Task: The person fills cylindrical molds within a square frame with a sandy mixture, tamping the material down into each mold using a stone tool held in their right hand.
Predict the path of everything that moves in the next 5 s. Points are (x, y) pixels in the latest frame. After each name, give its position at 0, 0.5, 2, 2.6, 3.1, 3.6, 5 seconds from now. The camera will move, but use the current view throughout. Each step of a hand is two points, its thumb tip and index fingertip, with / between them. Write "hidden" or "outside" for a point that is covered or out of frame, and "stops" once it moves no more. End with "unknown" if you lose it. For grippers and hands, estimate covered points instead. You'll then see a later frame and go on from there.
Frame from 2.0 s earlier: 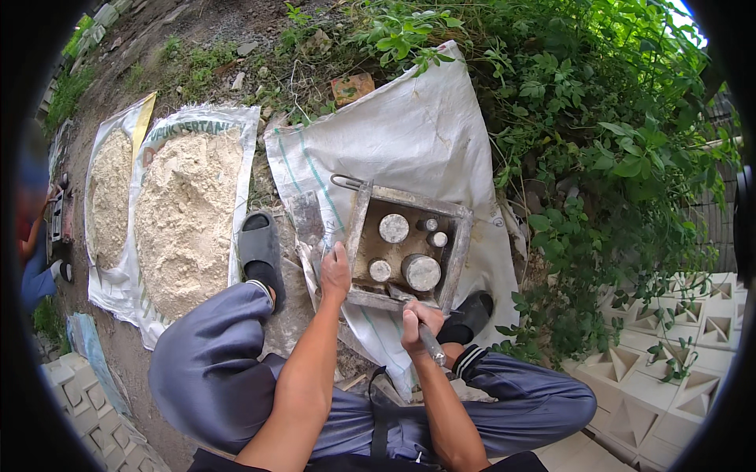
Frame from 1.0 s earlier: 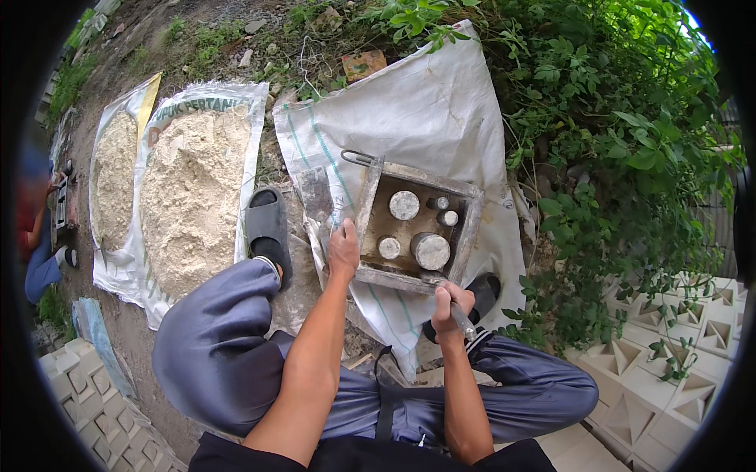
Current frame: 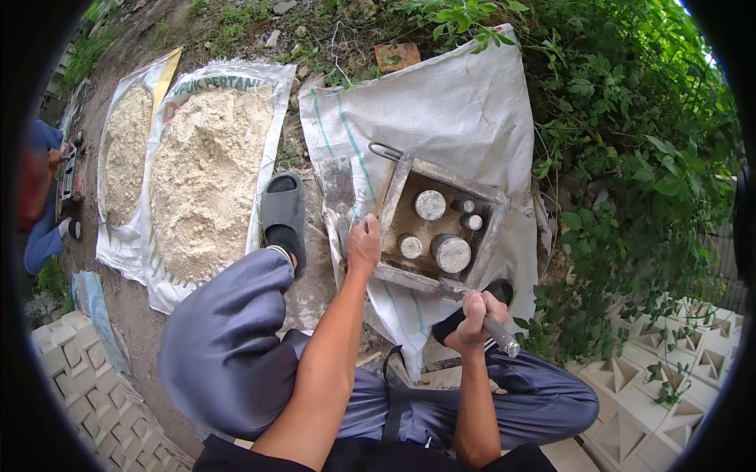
metal tamper with flat rectangular head: (482, 316) (460, 300) (462, 308) (444, 279) (430, 294) (421, 263) (437, 241)
right hand: (468, 291)/(467, 307) (452, 288)/(455, 303) (451, 292)/(448, 307) (434, 266)/(438, 285) (414, 272)/(412, 287) (424, 240)/(422, 271) (447, 214)/(437, 244)

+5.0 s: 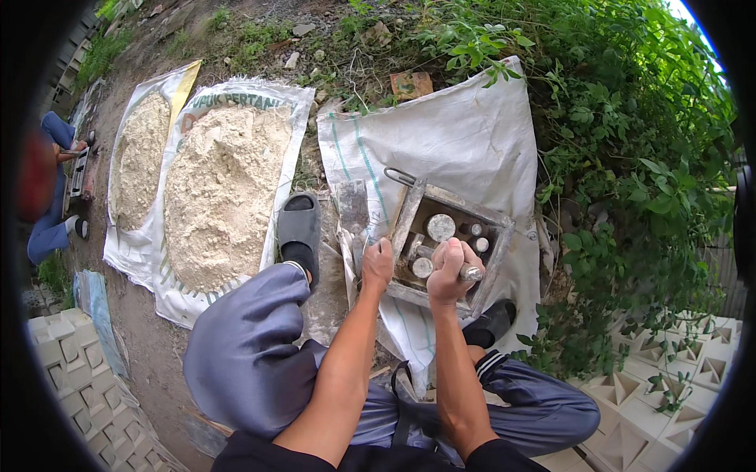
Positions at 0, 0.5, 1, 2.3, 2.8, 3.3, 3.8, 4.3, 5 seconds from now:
metal tamper with flat rectangular head: (446, 260) (434, 268) (430, 288) (433, 262) (456, 254) (454, 240) (443, 226) (469, 208) (456, 212)
right hand: (456, 235)/(446, 263) (442, 240)/(432, 269) (439, 272)/(430, 294) (449, 235)/(439, 261) (470, 227)/(459, 257) (463, 217)/(453, 241) (460, 203)/(454, 229) (478, 179)/(472, 208) (458, 191)/(457, 215)

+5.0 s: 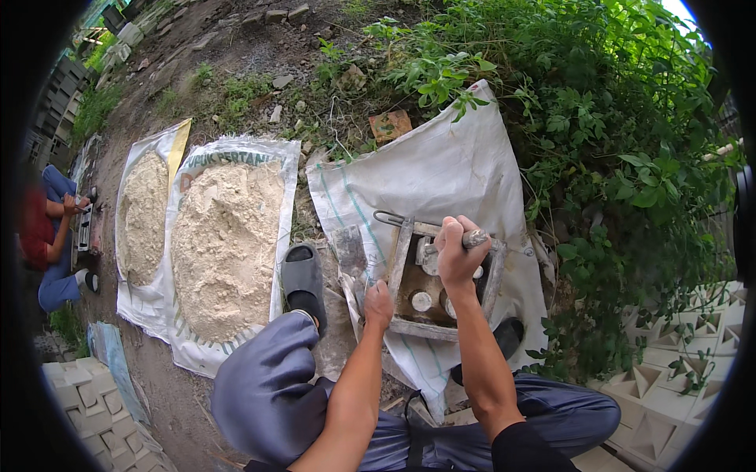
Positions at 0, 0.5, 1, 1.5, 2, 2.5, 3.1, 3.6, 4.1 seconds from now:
metal tamper with flat rectangular head: (451, 245) (466, 248) (444, 256) (449, 245) (464, 264) (444, 271) (470, 260) (438, 285) (430, 300)
right hand: (450, 225)/(452, 249) (458, 224)/(459, 247) (441, 233)/(442, 256) (448, 222)/(450, 248) (462, 241)/(457, 265) (446, 245)/(444, 267) (467, 237)/(466, 262) (438, 264)/(437, 283) (429, 283)/(430, 306)

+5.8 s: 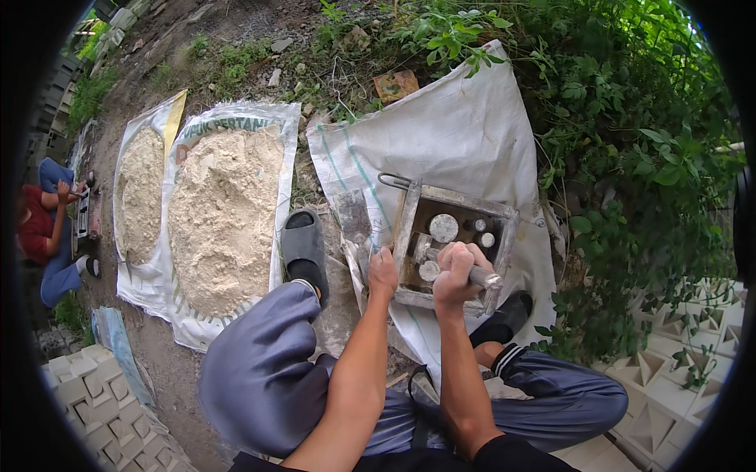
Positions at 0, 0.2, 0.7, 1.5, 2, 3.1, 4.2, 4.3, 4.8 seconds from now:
metal tamper with flat rectangular head: (457, 264) (461, 248) (470, 246) (468, 224) (440, 217) (443, 237) (451, 224) (446, 213) (483, 228)
right hand: (457, 246)/(454, 268) (469, 225)/(465, 251) (478, 222)/(470, 248) (472, 202)/(463, 223) (435, 200)/(438, 218) (437, 215)/(437, 236) (444, 202)/(441, 223) (440, 197)/(443, 218) (493, 201)/(482, 224)

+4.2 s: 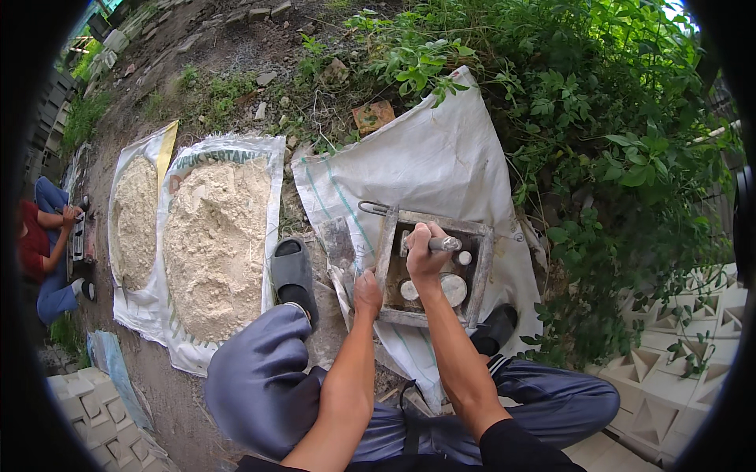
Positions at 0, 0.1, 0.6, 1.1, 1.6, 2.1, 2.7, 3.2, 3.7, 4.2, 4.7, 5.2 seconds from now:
metal tamper with flat rectangular head: (429, 244) (423, 234) (456, 246) (424, 264) (421, 266) (438, 289) (425, 280) (434, 315) (412, 308) (414, 297) (446, 310) (433, 329)
right hand: (421, 224)/(420, 243) (417, 219)/(420, 239) (464, 220)/(454, 243) (425, 240)/(421, 260) (419, 243)/(415, 265) (451, 264)/(440, 287) (429, 263)/(422, 284) (438, 293)/(427, 314) (411, 287)/(406, 304) (409, 277)/(405, 297) (452, 286)/(446, 311) (419, 329)/(431, 338)

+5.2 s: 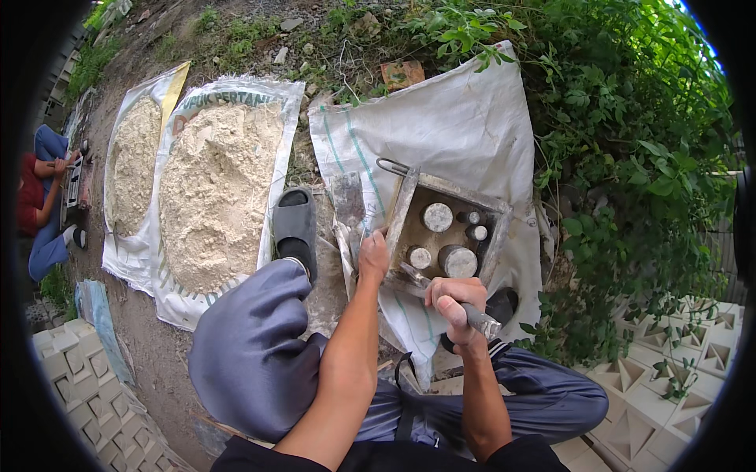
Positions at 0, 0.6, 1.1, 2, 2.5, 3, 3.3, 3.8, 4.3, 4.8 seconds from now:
metal tamper with flat rectangular head: (452, 302) (443, 317) (463, 324) (507, 306) (519, 299) (535, 284) (534, 265) (527, 242) (532, 228) (549, 233)
left hand: (376, 231)/(385, 229) (374, 235)/(380, 231) (375, 235)/(381, 229) (363, 235)/(365, 228) (389, 225)/(383, 231) (391, 226)/(381, 233) (390, 229)/(377, 235) (394, 232)/(381, 241) (388, 226)/(383, 231) (387, 225)/(382, 229)
right hand: (440, 300)/(447, 311) (437, 305)/(437, 324) (456, 309)/(453, 325) (545, 295)/(523, 314) (519, 281)/(511, 300) (547, 272)/(532, 296) (536, 245)/(530, 269) (537, 228)/(529, 250) (538, 206)/(532, 230) (561, 210)/(554, 239)

